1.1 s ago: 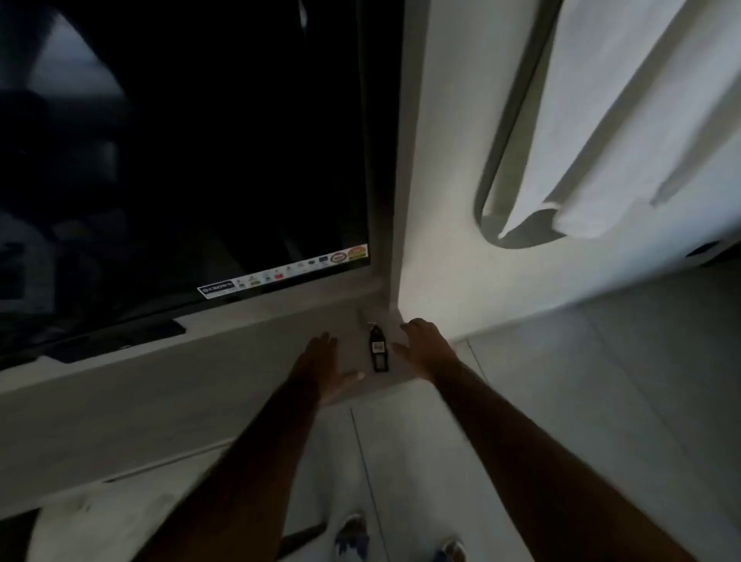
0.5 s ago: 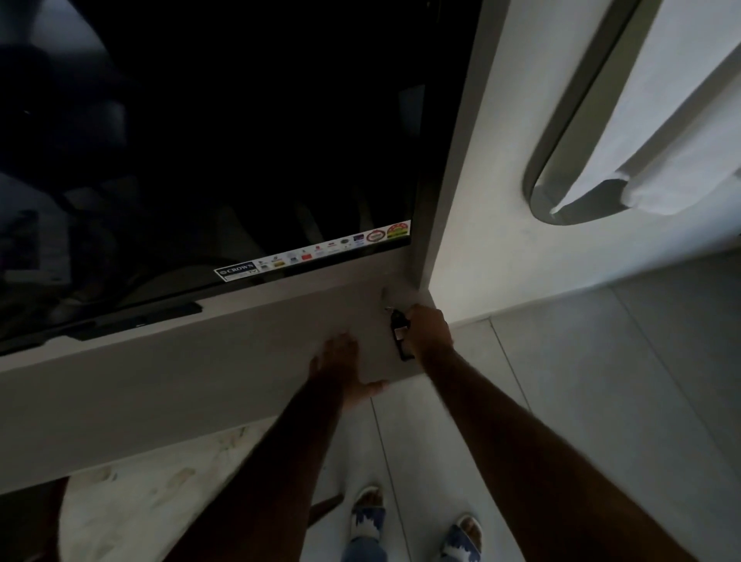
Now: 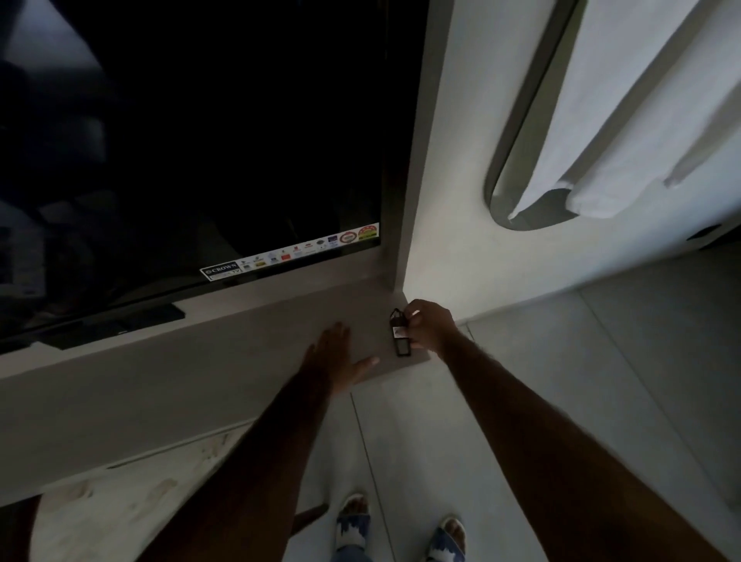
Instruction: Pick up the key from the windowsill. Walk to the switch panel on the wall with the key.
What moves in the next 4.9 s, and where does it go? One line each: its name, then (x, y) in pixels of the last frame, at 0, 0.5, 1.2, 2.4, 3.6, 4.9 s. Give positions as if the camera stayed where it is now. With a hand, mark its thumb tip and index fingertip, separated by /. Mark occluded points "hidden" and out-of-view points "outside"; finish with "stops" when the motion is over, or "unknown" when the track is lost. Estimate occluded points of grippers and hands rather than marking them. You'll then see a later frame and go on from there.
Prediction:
key with black tag: (399, 331) (509, 299) outside outside outside outside
left hand: (375, 357)/(344, 323) (472, 326)/(440, 275) outside outside outside outside
right hand: (401, 332)/(403, 319) (513, 305)/(522, 295) outside outside outside outside

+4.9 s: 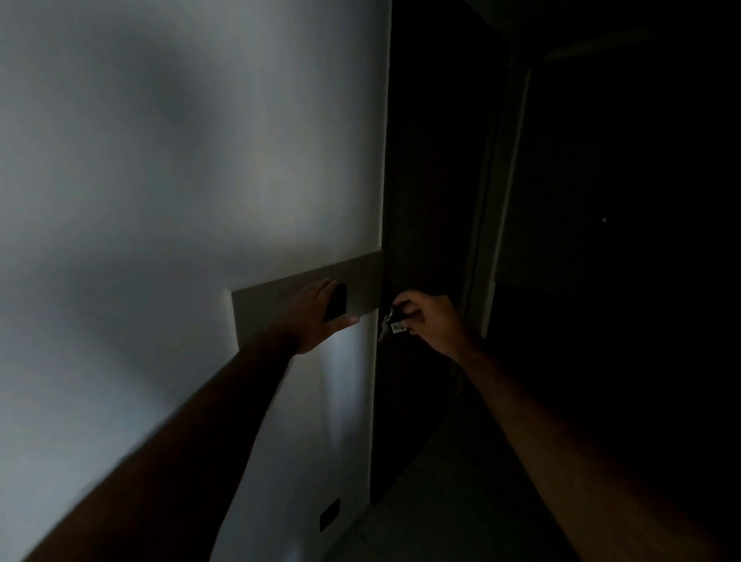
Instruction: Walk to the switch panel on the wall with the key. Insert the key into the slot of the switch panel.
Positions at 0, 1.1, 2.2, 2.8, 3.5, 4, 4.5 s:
key with black tag: (396, 324) (337, 279) (326, 281) (325, 281) (336, 279) (336, 287) (337, 289)
left hand: (355, 318)/(332, 281) (317, 277)/(295, 246) (304, 271)/(278, 239) (300, 254)/(267, 223) (303, 253)/(268, 222) (316, 238)/(285, 208) (313, 241)/(283, 209)
right hand: (408, 323)/(397, 306) (346, 280)/(341, 271) (332, 281)/(324, 267) (330, 280)/(324, 266) (342, 278)/(335, 265) (341, 287)/(334, 274) (341, 289)/(334, 275)

